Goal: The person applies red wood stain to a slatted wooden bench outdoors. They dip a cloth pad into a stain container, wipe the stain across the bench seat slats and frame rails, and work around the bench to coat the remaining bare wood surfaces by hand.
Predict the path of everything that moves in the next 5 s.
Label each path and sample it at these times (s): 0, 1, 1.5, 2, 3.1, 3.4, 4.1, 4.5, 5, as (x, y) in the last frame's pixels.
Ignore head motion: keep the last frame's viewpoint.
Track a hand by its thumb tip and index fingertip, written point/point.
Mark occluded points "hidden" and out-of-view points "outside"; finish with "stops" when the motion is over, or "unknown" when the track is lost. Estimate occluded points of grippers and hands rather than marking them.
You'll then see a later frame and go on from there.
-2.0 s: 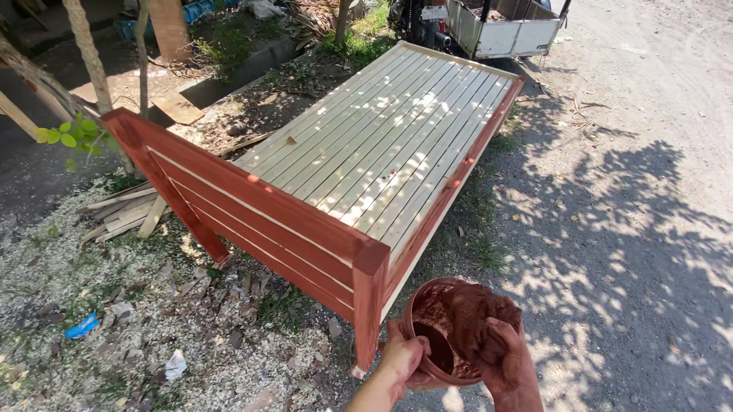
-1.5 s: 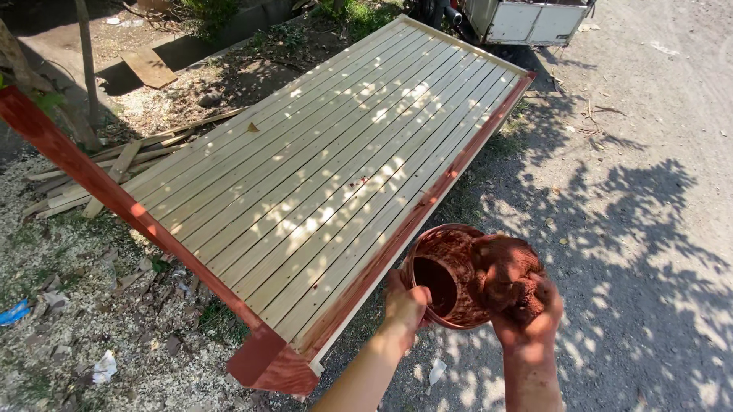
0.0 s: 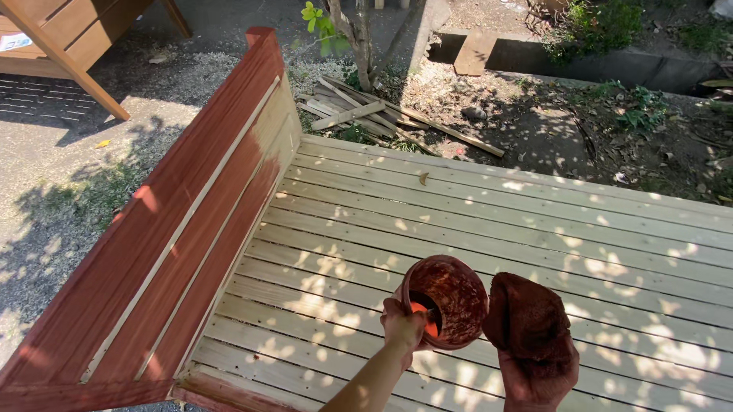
red-stained plastic stain container: (443, 302) (414, 290) (412, 297) (407, 293) (405, 289) (404, 281) stops
stain-soaked cloth pad: (527, 318) (462, 312) (399, 292) (417, 309) (408, 294) (414, 282) (410, 291) (403, 288) (401, 290)
left hand: (422, 319)/(404, 307) (390, 295)/(386, 284) (384, 273)/(383, 273) (383, 269)/(387, 265) (384, 263)/(384, 257) (389, 257)/(402, 250) (405, 256)/(407, 254) (404, 260)/(407, 262) (404, 263)/(408, 267)
right hand: (568, 328)/(544, 294) (470, 312)/(462, 307) (393, 295)/(395, 284) (397, 312)/(397, 303) (422, 300)/(420, 290) (427, 290)/(427, 281) (411, 278)/(418, 270) (399, 271)/(402, 270) (406, 283)/(419, 284)

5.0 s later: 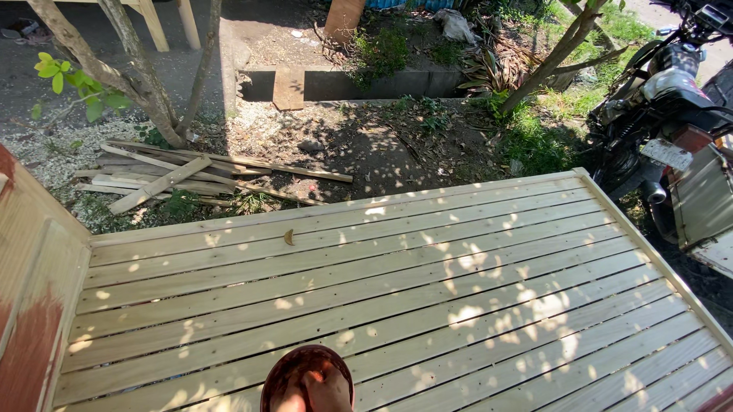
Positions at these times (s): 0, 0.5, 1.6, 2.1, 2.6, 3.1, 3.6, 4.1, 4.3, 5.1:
stain-soaked cloth pad: (305, 383) (302, 385) (313, 377) (307, 381) (309, 379) (306, 377) (303, 380) (316, 372) (318, 374) (308, 391)
left hand: (296, 350)/(302, 349) (292, 353)/(300, 352) (290, 368)/(304, 364) (290, 358)/(308, 346) (287, 359)/(298, 349) (291, 364)/(300, 358) (284, 359)/(294, 349) (297, 367)/(303, 362) (302, 363)/(301, 361) (305, 359)/(291, 372)
right hand: (308, 374)/(322, 363) (310, 367)/(321, 361) (305, 371)/(306, 365) (306, 361)/(305, 351) (295, 365)/(304, 354) (300, 369)/(301, 357) (303, 352)/(293, 348) (321, 349)/(327, 362) (320, 347)/(319, 358) (318, 364)/(315, 344)

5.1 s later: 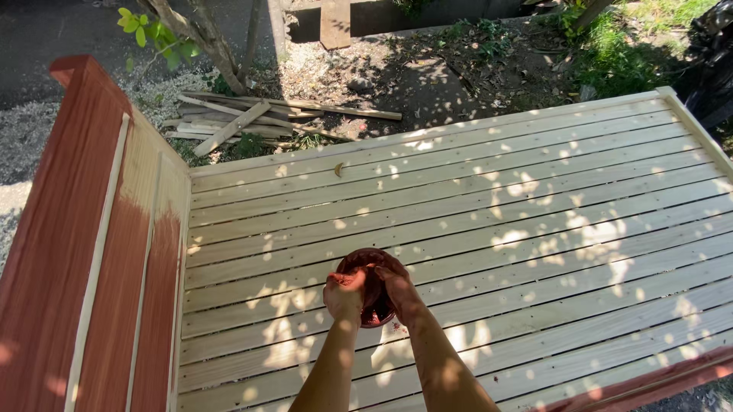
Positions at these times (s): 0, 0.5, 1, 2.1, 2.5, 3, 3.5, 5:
stain-soaked cloth pad: (366, 284) (509, 300) outside outside outside outside outside outside
left hand: (362, 261)/(351, 272) (500, 266)/(484, 278) outside outside outside outside outside outside/(588, 8)
right hand: (374, 261)/(371, 249) (546, 313)/(521, 306) outside outside outside outside outside outside

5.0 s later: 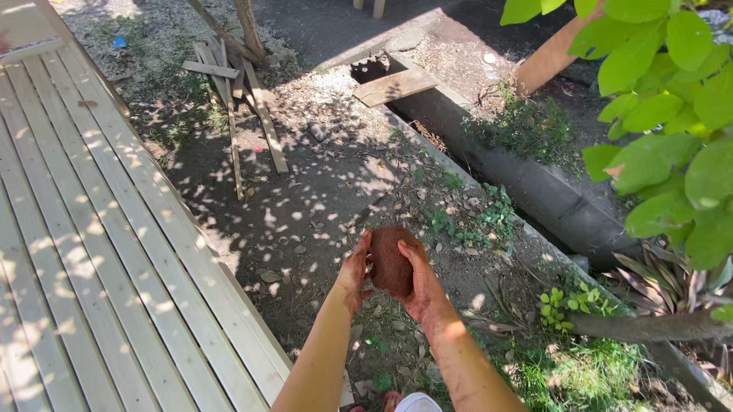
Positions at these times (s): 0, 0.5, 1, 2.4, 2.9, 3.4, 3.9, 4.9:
stain-soaked cloth pad: (391, 260) (350, 187) (298, 134) (337, 47) (349, 50) (328, 39) (335, 39) (338, 23)
left hand: (366, 232)/(370, 245) (324, 175)/(328, 176) (272, 115)/(271, 123) (325, 27)/(328, 38) (342, 20)/(335, 16) (329, 22)/(325, 24) (323, 23)/(322, 24) (331, 29)/(333, 28)
right hand: (403, 242)/(399, 235) (366, 166)/(356, 160) (312, 119)/(310, 118) (357, 32)/(365, 34) (374, 68)/(387, 71) (345, 29)/(347, 32) (359, 22)/(363, 23) (348, 3)/(353, 3)

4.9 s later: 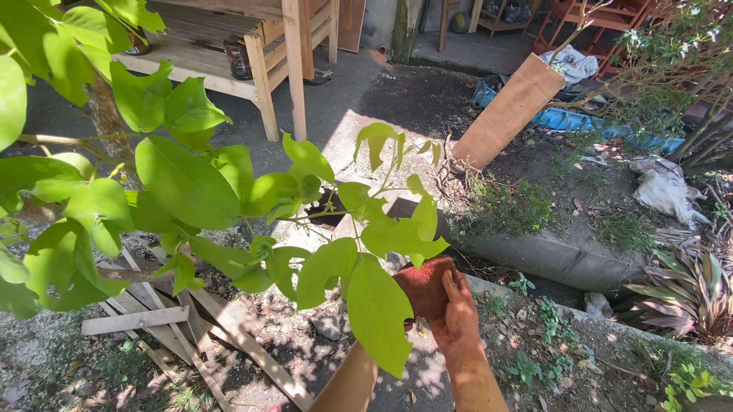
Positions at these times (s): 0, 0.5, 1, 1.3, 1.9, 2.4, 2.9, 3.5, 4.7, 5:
stain-soaked cloth pad: (424, 287) (395, 277) (413, 308) (411, 301) (415, 299) (418, 304) (438, 304) (453, 306) (340, 338) (224, 411)
left hand: (403, 288)/(397, 279) (396, 279)/(391, 268) (402, 274)/(399, 261) (374, 279)/(371, 265) (385, 301)/(394, 296) (396, 273)/(401, 274) (424, 268)/(426, 269) (435, 270)/(432, 273) (299, 330)/(294, 328) outside
right hand: (447, 274)/(444, 264) (440, 291)/(443, 285) (428, 286)/(405, 289) (428, 279)/(416, 278) (437, 274)/(428, 271) (458, 276)/(438, 269) (470, 283)/(449, 280) (484, 282)/(463, 279) (360, 302)/(326, 312) (218, 374)/(186, 400)

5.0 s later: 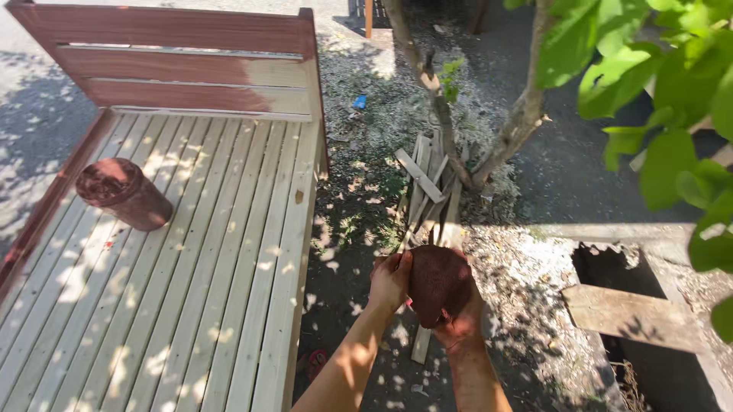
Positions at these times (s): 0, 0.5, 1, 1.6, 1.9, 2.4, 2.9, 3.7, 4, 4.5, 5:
stain-soaked cloth pad: (439, 284) (326, 206) (315, 139) (315, 66) (313, 45) (321, 82) (320, 135) (318, 127) (318, 135) (347, 137) (319, 129)
left hand: (408, 254)/(406, 257) (313, 198)/(299, 186) (271, 150)/(266, 152) (291, 119)/(284, 120) (294, 116)/(287, 116) (295, 135)/(290, 135) (295, 141)/(290, 143) (292, 139)/(287, 140) (299, 141)/(294, 143) (287, 140)/(282, 142) (300, 141)/(296, 144)
right hand: (466, 264)/(439, 252) (342, 181)/(322, 184) (326, 113)/(314, 120) (315, 74)/(315, 58) (318, 60)/(312, 46) (321, 92)/(315, 84) (325, 148)/(317, 136) (322, 136)/(315, 126) (323, 146)/(317, 135) (346, 140)/(344, 129) (323, 140)/(315, 123)

